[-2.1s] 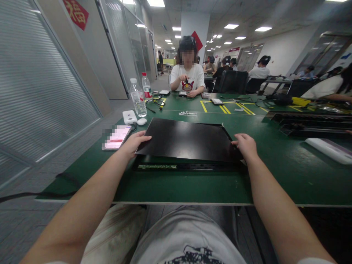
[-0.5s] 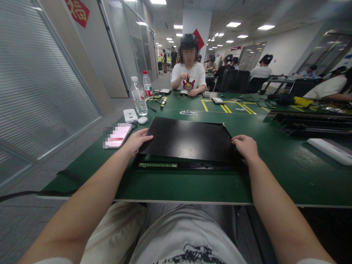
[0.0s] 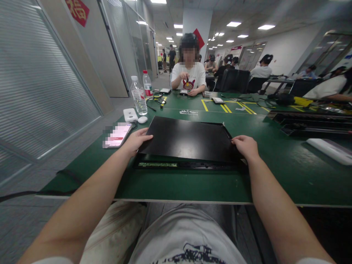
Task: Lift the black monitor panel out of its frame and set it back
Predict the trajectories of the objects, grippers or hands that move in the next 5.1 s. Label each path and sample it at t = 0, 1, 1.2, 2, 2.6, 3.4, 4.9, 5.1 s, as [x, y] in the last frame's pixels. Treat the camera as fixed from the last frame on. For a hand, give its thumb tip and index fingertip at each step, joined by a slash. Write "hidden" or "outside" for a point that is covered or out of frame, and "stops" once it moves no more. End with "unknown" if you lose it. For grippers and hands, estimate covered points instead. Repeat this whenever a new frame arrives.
left hand: [155, 138]/[154, 130] [155, 139]/[154, 130] [155, 138]/[154, 129] [155, 140]/[154, 136] [156, 141]/[153, 139] stops

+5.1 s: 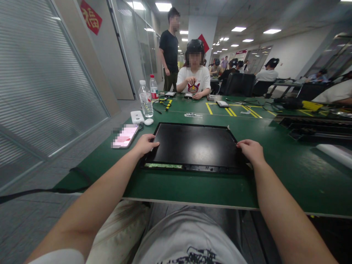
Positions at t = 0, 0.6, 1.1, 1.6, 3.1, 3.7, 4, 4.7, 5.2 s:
left hand: [160, 143]/[158, 142] [161, 144]/[158, 141] [160, 144]/[158, 141] [159, 144]/[158, 141] [155, 143]/[157, 140] [156, 142]/[156, 139] [156, 143]/[157, 141] [152, 141]/[153, 136] [153, 141]/[152, 138]

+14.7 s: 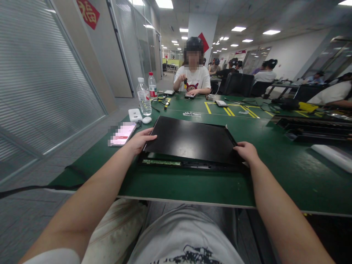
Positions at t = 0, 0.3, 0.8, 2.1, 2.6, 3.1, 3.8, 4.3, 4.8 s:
black monitor panel: [192, 139] [192, 138] [191, 135] [200, 134] [242, 124] [270, 135] [262, 133] [260, 134] [258, 134]
left hand: [158, 139]/[158, 129] [158, 138]/[158, 128] [157, 134]/[158, 122] [155, 127]/[155, 127] [156, 130]/[154, 140] [157, 137]/[157, 140] [156, 139]/[156, 137] [156, 142]/[157, 139] [157, 143]/[157, 140]
right hand: [234, 149]/[234, 146] [234, 148]/[234, 146] [235, 143]/[236, 140] [251, 135]/[243, 128] [270, 137]/[273, 130] [275, 142]/[288, 141] [268, 144]/[279, 144] unknown

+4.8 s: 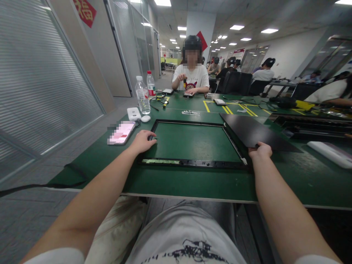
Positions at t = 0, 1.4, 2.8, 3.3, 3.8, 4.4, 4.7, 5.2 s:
black monitor panel: [255, 131] [255, 130] [198, 130] [185, 132] [184, 133] [188, 136] stops
left hand: [156, 141]/[156, 138] [151, 140]/[157, 137] [150, 127]/[154, 123] [139, 121]/[142, 118] unknown
right hand: [254, 142]/[260, 140] [255, 140]/[261, 137] [248, 135]/[242, 127] [235, 138]/[231, 136] [238, 137]/[236, 135] [239, 138]/[237, 136] [241, 137]/[239, 137] unknown

